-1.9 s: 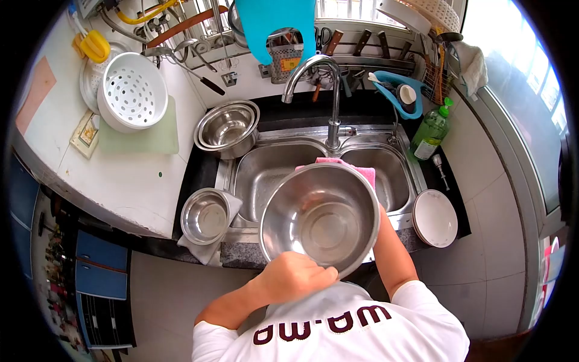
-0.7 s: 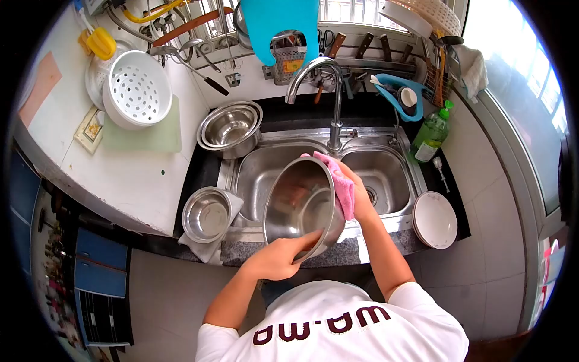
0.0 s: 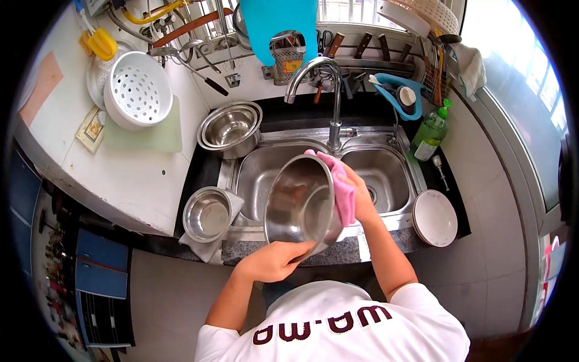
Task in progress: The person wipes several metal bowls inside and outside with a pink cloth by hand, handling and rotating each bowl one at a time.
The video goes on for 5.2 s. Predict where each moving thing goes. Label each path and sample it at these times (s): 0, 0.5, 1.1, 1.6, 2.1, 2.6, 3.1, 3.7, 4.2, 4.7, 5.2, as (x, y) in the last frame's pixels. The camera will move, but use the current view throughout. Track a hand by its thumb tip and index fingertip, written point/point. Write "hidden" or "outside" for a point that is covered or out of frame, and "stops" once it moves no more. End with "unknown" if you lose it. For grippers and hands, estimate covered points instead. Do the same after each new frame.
large steel bowl: (303, 206) (305, 182) (283, 169) (223, 116) (226, 123) (229, 126) stops
small steel bowl: (207, 214) (207, 214) (207, 214) (207, 214) (207, 214) (207, 214) (207, 213) (251, 186) (272, 184) (274, 188) (284, 183)
pink cloth: (341, 186) (342, 204) (321, 202) (285, 202) (311, 210) (328, 213) (312, 207) (324, 207) (336, 205) (338, 202) (294, 209)
left hand: (300, 260)/(314, 243) (312, 240)/(314, 228) (274, 218)/(277, 194) (220, 137)/(231, 122) (227, 137)/(237, 126) (230, 144)/(236, 137) (230, 234)/(227, 221) (251, 219)/(259, 211) (266, 217)/(269, 218) (268, 218)/(268, 221) (270, 214)/(269, 215)
right hand: (333, 179)/(325, 156) (325, 186)/(310, 186) (319, 179)/(300, 181) (295, 194)/(285, 189) (325, 199)/(311, 196) (340, 201)/(326, 197) (321, 194)/(308, 193) (334, 195)/(320, 193) (346, 193)/(330, 191) (348, 188)/(331, 185) (289, 232)/(283, 209)

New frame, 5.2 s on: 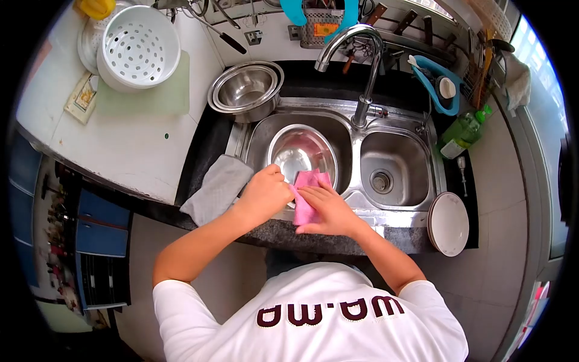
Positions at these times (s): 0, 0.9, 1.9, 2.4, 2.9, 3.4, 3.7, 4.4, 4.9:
small steel bowl: (302, 163) (317, 156) (331, 150) (322, 157) (323, 166) (324, 162) (325, 158) stops
pink cloth: (309, 195) (316, 176) (322, 170) (324, 180) (320, 181) (315, 185) stops
left hand: (282, 197)/(281, 198) (292, 165)/(286, 135) (313, 171)/(306, 135) (302, 170)/(303, 132) (300, 174)/(309, 139) (305, 174)/(306, 140) (310, 176)/(291, 142) (313, 176)/(291, 146) (316, 173)/(291, 143)
right hand: (301, 220)/(298, 193) (317, 195)/(306, 179) (319, 196)/(312, 174) (325, 198)/(310, 182) (323, 202)/(308, 187) (320, 206)/(307, 186) (324, 206)/(314, 186) (317, 210)/(311, 184) (322, 207)/(313, 184)

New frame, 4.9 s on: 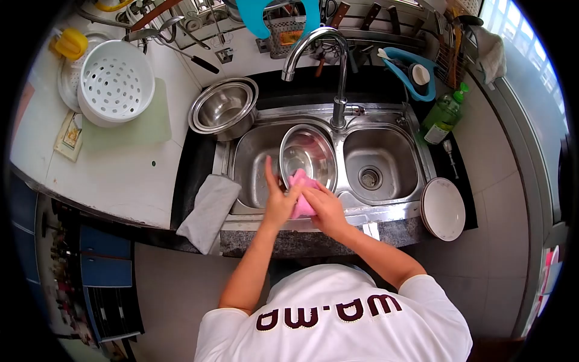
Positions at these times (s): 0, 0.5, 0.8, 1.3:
small steel bowl: (308, 163) (289, 176) (258, 165) (277, 165)
pink cloth: (303, 194) (306, 204) (329, 191) (278, 198)
left hand: (298, 180)/(270, 155) (262, 183)/(263, 173) (231, 176)/(230, 171) (284, 189)/(289, 185)
right hand: (310, 212)/(297, 191) (323, 218)/(302, 205) (333, 212)/(328, 189) (283, 219)/(264, 198)

